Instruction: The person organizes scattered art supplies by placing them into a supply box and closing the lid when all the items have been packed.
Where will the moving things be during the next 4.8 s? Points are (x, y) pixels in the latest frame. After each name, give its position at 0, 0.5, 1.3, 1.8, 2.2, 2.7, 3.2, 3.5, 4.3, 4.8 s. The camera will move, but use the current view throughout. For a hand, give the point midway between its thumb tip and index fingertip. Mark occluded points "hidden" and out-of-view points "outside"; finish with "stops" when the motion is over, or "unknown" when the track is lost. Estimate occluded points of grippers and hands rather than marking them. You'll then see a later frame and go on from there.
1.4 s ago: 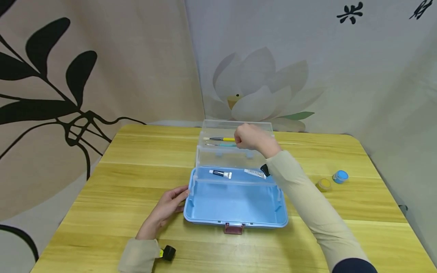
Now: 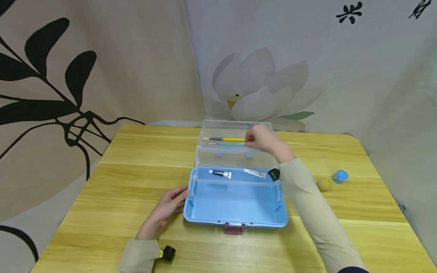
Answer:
yellow paint jar: (324, 184) (324, 184) (324, 184) (324, 184) (323, 185) (324, 185) (322, 184) (322, 178) (306, 147) (280, 131)
right hand: (242, 146) (262, 146) (306, 164) (317, 176) (319, 182) (320, 186) (318, 185) (318, 178) (302, 149) (278, 133)

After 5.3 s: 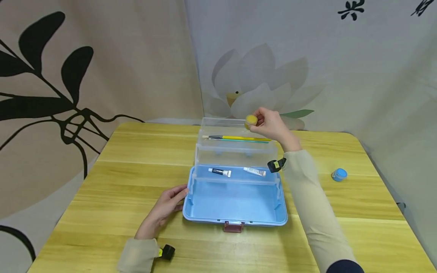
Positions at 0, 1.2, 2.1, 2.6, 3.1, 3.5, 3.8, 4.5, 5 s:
yellow paint jar: (251, 121) (228, 125) stops
right hand: (248, 125) (225, 126) (232, 124) (247, 128) (274, 137) (294, 145) (311, 152) (341, 167) (336, 175)

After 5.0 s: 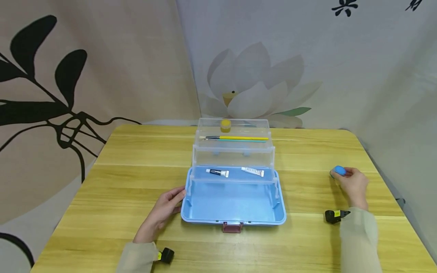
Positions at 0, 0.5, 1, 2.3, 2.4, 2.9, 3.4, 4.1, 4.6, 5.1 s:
blue paint jar: (338, 172) (332, 167) (324, 151) (261, 123) (259, 124) (253, 124) (252, 125) stops
right hand: (334, 172) (328, 167) (320, 150) (257, 125) (255, 125) (250, 125) (248, 126) (250, 124) (271, 128) (270, 144)

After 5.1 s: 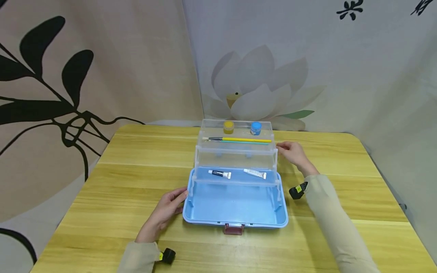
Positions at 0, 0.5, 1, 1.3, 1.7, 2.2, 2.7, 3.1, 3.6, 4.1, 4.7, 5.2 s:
blue supply box with clear lid: (236, 180) (236, 180) (236, 180) (236, 180) (236, 180) (236, 177) (237, 176) (237, 177) (236, 180) (236, 186) (236, 191) (236, 194)
right hand: (272, 146) (270, 150) (268, 155) (269, 155) (268, 147) (273, 143) (278, 144) (283, 147) (287, 150) (289, 163) (287, 200) (284, 211)

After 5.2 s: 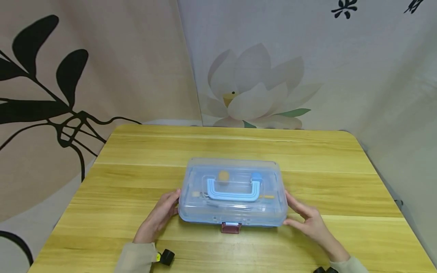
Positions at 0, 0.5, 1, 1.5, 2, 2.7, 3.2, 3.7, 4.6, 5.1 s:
right hand: (281, 209) (280, 210) (279, 212) (276, 219) (262, 239) (234, 242) (236, 239) (238, 226) (239, 222) (260, 212)

